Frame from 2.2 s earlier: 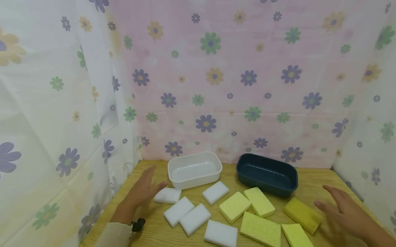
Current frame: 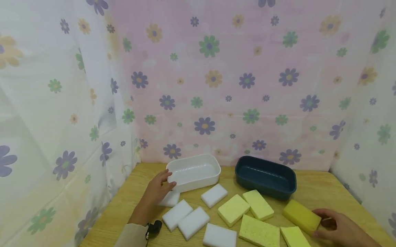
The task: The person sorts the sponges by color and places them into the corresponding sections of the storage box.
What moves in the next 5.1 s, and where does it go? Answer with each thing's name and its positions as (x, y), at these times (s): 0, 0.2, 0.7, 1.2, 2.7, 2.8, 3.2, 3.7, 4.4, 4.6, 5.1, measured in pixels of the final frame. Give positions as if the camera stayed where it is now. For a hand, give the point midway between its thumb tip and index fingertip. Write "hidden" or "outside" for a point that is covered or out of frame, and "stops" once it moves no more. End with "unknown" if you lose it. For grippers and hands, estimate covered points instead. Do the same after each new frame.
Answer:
dark yellow sponge: (302, 215) (303, 215) (305, 215) (303, 213) (273, 194) (266, 191) (252, 185) (241, 183) (225, 174) (222, 173) (215, 170)
right hand: (309, 220) (309, 219) (311, 217) (309, 214) (278, 196) (271, 193) (256, 189) (244, 186) (226, 176) (223, 174) (218, 172)

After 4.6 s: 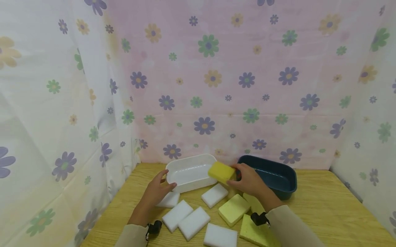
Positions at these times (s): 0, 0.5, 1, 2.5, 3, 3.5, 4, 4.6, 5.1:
dark yellow sponge: (222, 173) (215, 170) (211, 168) (205, 172) stops
right hand: (223, 174) (218, 172) (213, 170) (208, 166) (205, 167) (213, 170) (222, 174) (234, 180) (243, 192)

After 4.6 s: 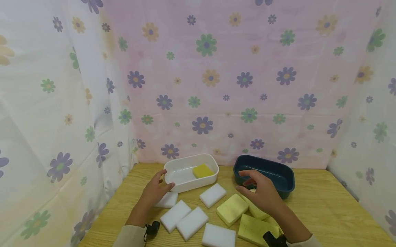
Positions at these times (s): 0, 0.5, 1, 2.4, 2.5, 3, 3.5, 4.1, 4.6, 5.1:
light yellow porous sponge: (257, 231) (257, 231) (257, 231) (259, 232) (258, 233) (259, 234) (260, 230) (259, 229) (254, 229) (250, 226)
right hand: (232, 180) (241, 192) (251, 208) (264, 232) (264, 232) (265, 234) (264, 229) (263, 226) (257, 224) (253, 222)

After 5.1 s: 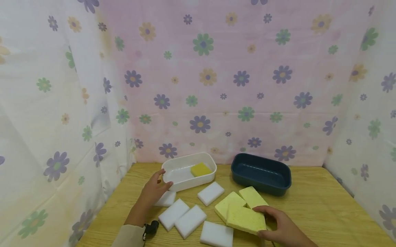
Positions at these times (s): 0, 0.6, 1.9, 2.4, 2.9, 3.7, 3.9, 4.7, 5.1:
light yellow porous sponge: (246, 220) (246, 210) (235, 185) (229, 175) (221, 165) (211, 163) (208, 164) (201, 163) (200, 163)
right hand: (251, 219) (250, 208) (239, 187) (233, 176) (226, 167) (214, 164) (212, 164) (207, 162) (206, 163)

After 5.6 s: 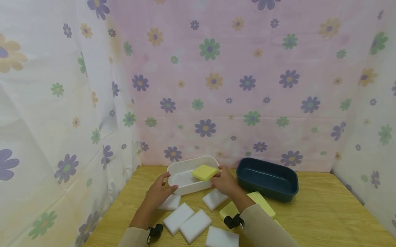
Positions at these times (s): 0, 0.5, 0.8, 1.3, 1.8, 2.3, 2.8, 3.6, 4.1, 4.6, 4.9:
right hand: (210, 173) (208, 175) (206, 178) (207, 179) (209, 178) (213, 179) (226, 185) (269, 207) (285, 218) (280, 228) (279, 232)

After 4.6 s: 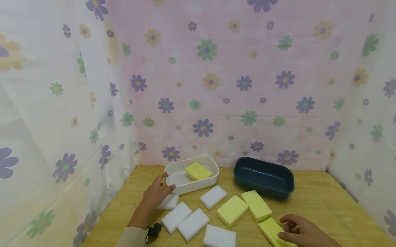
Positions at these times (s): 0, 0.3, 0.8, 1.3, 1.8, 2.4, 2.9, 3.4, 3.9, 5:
light yellow porous sponge: (277, 233) (277, 233) (276, 233) (278, 230) (277, 227) (277, 221) (272, 198) (251, 172) (239, 169) (228, 164)
right hand: (276, 226) (276, 229) (274, 234) (274, 235) (276, 227) (275, 221) (272, 198) (256, 169) (243, 167) (229, 167)

